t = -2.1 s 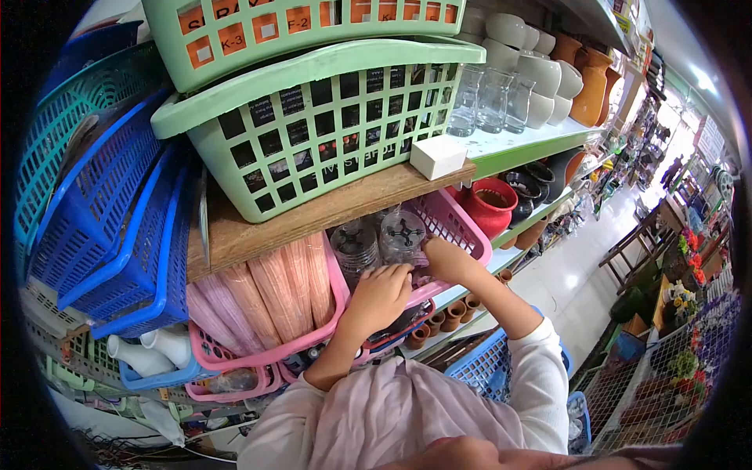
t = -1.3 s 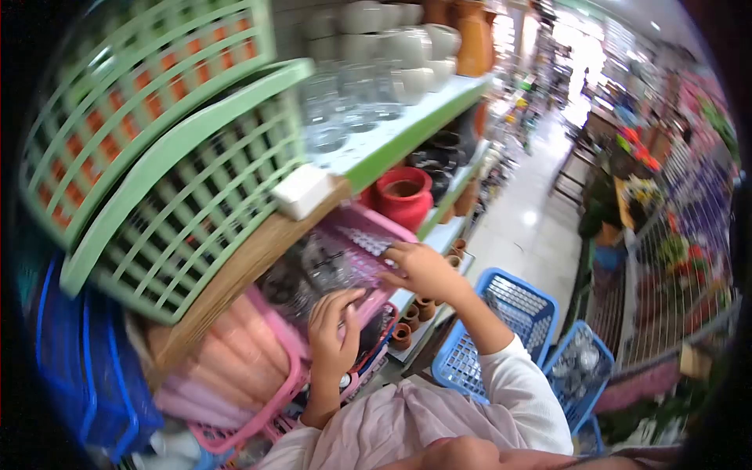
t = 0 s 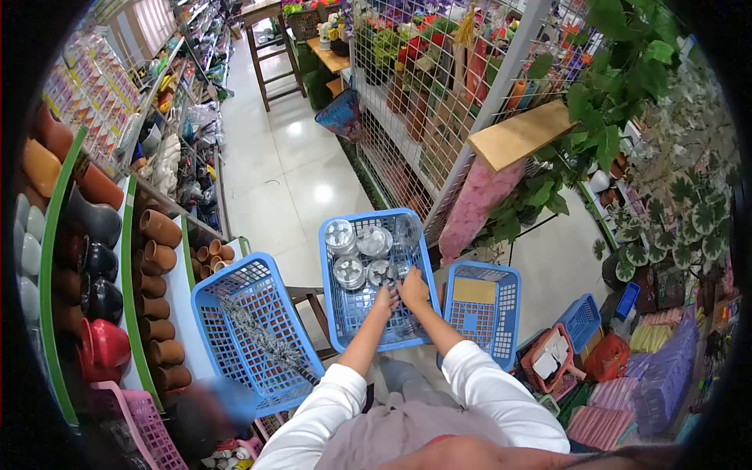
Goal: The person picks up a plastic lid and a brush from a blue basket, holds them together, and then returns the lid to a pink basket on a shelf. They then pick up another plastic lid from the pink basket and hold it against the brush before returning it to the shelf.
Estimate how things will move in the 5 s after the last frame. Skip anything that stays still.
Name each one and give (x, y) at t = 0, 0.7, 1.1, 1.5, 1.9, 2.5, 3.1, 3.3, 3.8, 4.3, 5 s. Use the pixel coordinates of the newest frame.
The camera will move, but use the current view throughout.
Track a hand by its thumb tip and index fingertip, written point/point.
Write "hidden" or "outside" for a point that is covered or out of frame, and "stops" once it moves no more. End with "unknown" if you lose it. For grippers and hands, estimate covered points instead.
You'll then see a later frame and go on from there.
grey fluffy duster brush: (266, 338) (266, 338) (266, 338) (253, 339) (212, 400) (242, 386) (273, 351) (275, 336) (246, 312) (237, 339) (227, 374)
clear round plastic lid: (383, 274) (389, 314) (265, 382) (207, 415) (195, 409) (187, 392) (193, 363) (195, 356) (198, 360) (195, 371) (163, 379)
left hand: (389, 285)/(392, 287) (368, 317)/(375, 313) (259, 400)/(260, 382) (213, 430)/(205, 410) (205, 426)/(195, 405) (194, 406)/(182, 384) (198, 378)/(191, 360) (201, 371)/(190, 353) (217, 373)/(204, 363) (211, 377)/(199, 372) (167, 394)/(164, 387)
right hand: (398, 282)/(413, 271) (402, 319)/(400, 311) (282, 350)/(285, 352) (289, 369)/(297, 358) (269, 428)/(285, 419) (307, 434)/(327, 426) (354, 397)/(374, 387) (355, 375)/(379, 365) (326, 350)/(352, 344) (314, 368)/(339, 355) (300, 403)/(318, 392)

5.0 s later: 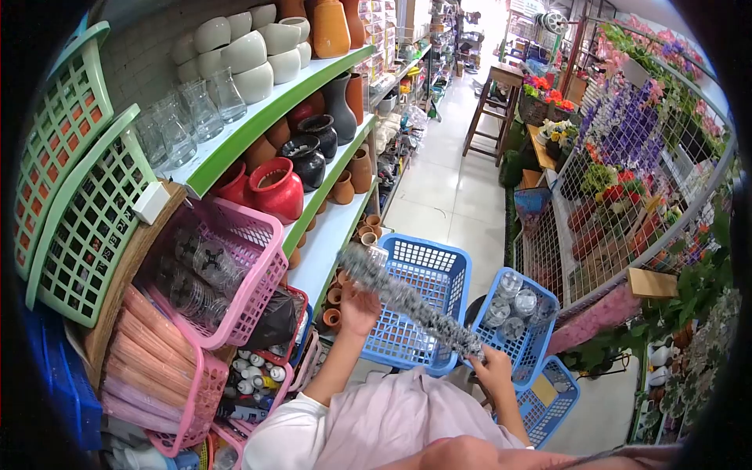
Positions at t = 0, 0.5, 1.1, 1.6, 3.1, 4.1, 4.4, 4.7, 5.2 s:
grey fluffy duster brush: (412, 305) (406, 292) (388, 301) (411, 282) (434, 305) (440, 301) (433, 300) (424, 315) (411, 320)
clear round plastic lid: (371, 266) (361, 280) (348, 290) (365, 291) (447, 307) (432, 299) (401, 294) (377, 281) (369, 276)
left hand: (348, 278)/(362, 271) (335, 283)/(356, 274) (357, 302)/(346, 289) (359, 315)/(356, 299) (435, 317)/(434, 299) (417, 309)/(417, 292) (388, 289)/(394, 279) (359, 276)/(370, 270) (352, 270)/(362, 267)
right hand: (464, 360)/(480, 360) (445, 363)/(456, 365) (438, 367)/(455, 372) (437, 357)/(441, 365) (479, 358)/(486, 354) (483, 355)/(493, 351) (472, 359)/(483, 358) (465, 375)/(475, 374) (457, 382)/(470, 382)

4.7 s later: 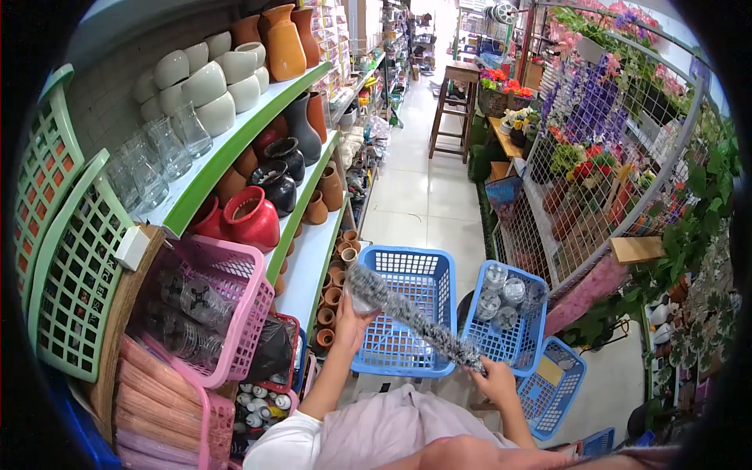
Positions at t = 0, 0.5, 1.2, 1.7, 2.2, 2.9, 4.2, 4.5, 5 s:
grey fluffy duster brush: (416, 321) (415, 328) (410, 319) (425, 310) (422, 308) (430, 254) (416, 280) (409, 310) (400, 303)
clear round plastic lid: (364, 295) (356, 292) (368, 291) (359, 289) (356, 290) (400, 314) (392, 318) (391, 322) (384, 342)
left hand: (346, 293)/(356, 285) (338, 288)/(348, 283) (367, 301)/(363, 281) (362, 299)/(357, 281) (360, 296)/(352, 287) (383, 322)/(393, 318) (379, 327)/(383, 313) (382, 331)/(383, 319) (375, 353)/(374, 339)
right hand: (468, 372)/(477, 368) (461, 379)/(475, 377) (460, 367)/(470, 370) (467, 363)/(476, 363) (458, 368)/(473, 368) (424, 322)/(420, 331) (437, 334)/(447, 336) (437, 343)/(441, 337) (422, 337)/(425, 330)

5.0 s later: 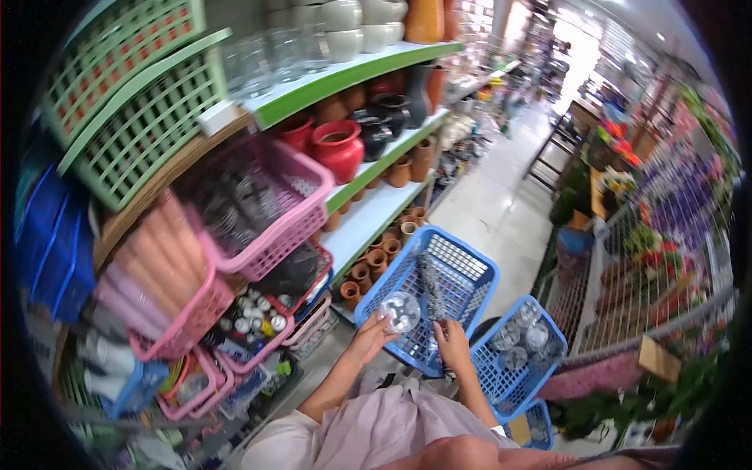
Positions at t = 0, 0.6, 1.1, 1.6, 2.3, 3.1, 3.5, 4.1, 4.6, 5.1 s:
grey fluffy duster brush: (432, 290) (424, 304) (424, 304) (424, 304) (424, 304) (424, 304) (424, 304) (424, 304) (429, 287) (446, 282)
clear round plastic lid: (399, 313) (307, 247) (269, 208) (274, 224) hidden hidden hidden hidden hidden hidden
clear round plastic lid: (515, 357) (515, 357) (515, 357) (515, 357) (515, 357) (515, 357) (515, 356) (518, 364) (431, 294) (410, 276)
left hand: (386, 318)/(392, 305) (301, 275)/(291, 238) (249, 235)/(252, 238) (239, 234)/(240, 240) (291, 239)/(294, 230) (515, 368)/(513, 366) (506, 357)/(501, 353) (509, 361)/(502, 351) (418, 294)/(419, 288) (395, 276)/(407, 269)
right hand: (435, 328)/(441, 324) (325, 254)/(320, 225) (290, 202)/(276, 187) (285, 219)/(283, 209) (309, 209)/(309, 206) (520, 372)/(517, 373) (514, 362)/(521, 363) (523, 373)/(526, 372) (434, 332)/(452, 322) (432, 334)/(442, 335)

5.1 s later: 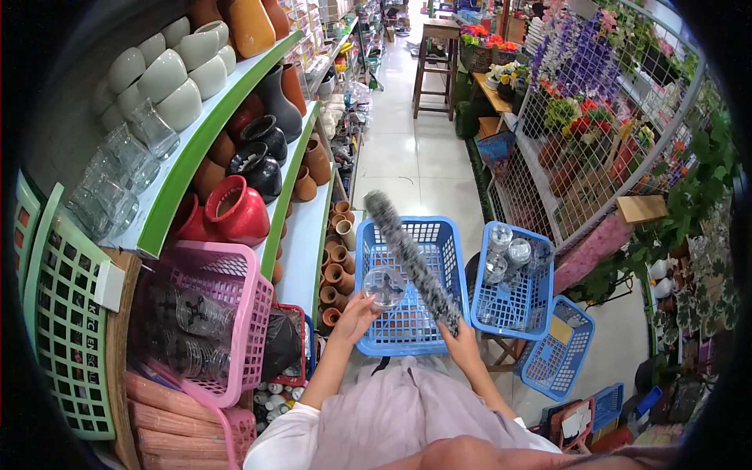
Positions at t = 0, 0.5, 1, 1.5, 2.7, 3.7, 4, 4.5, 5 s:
grey fluffy duster brush: (415, 264) (423, 286) (426, 296) (426, 302) (436, 225) (431, 245) (419, 260) (413, 272) (414, 281)
clear round plastic lid: (383, 288) (380, 274) (377, 273) (381, 273) (408, 307) (414, 281) (399, 280) (386, 286) (388, 292)
left hand: (370, 297)/(375, 281) (368, 283)/(373, 272) (365, 277)/(371, 267) (361, 281)/(371, 270) (406, 329)/(403, 299) (405, 292)/(407, 277) (387, 291)/(390, 275) (376, 300)/(377, 283) (377, 300)/(381, 286)
right hand: (439, 324)/(447, 317) (449, 345)/(460, 337) (461, 355)/(471, 344) (468, 355)/(476, 343) (421, 296)/(427, 293) (460, 310)/(472, 304) (457, 324)/(468, 315) (447, 332)/(458, 327) (452, 334)/(467, 331)

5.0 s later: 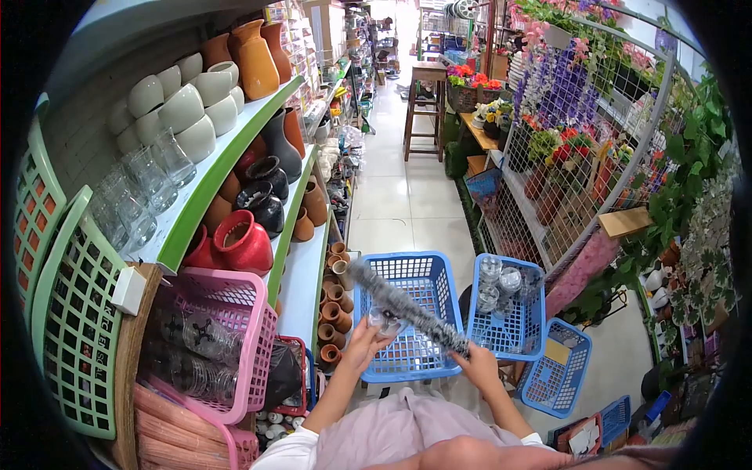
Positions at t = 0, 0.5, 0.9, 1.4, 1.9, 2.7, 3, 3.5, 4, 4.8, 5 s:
grey fluffy duster brush: (410, 310) (406, 309) (427, 279) (397, 313) (401, 309) (390, 308) (374, 332) (395, 265) (355, 285) (377, 304) (396, 289)
clear round plastic lid: (387, 318) (396, 310) (398, 298) (385, 300) (376, 315) (382, 318) (382, 313) (395, 339) (390, 342) (388, 324) (395, 326)
left hand: (377, 326)/(380, 313) (387, 319)/(389, 307) (396, 310)/(391, 296) (389, 311)/(383, 292) (377, 323)/(372, 306) (367, 321)/(374, 312) (367, 321)/(376, 309) (387, 341)/(394, 327) (373, 328)/(394, 322) (366, 305)/(401, 301) (375, 309)/(402, 305)
right hand: (449, 354)/(462, 351) (455, 348)/(465, 341) (461, 329)/(475, 326) (448, 351)/(461, 349) (440, 361)/(454, 360) (429, 367)/(439, 364) (425, 374)/(431, 363) (419, 333)/(417, 340) (397, 339)/(411, 338) (418, 357)/(426, 349) (424, 346)/(433, 346)

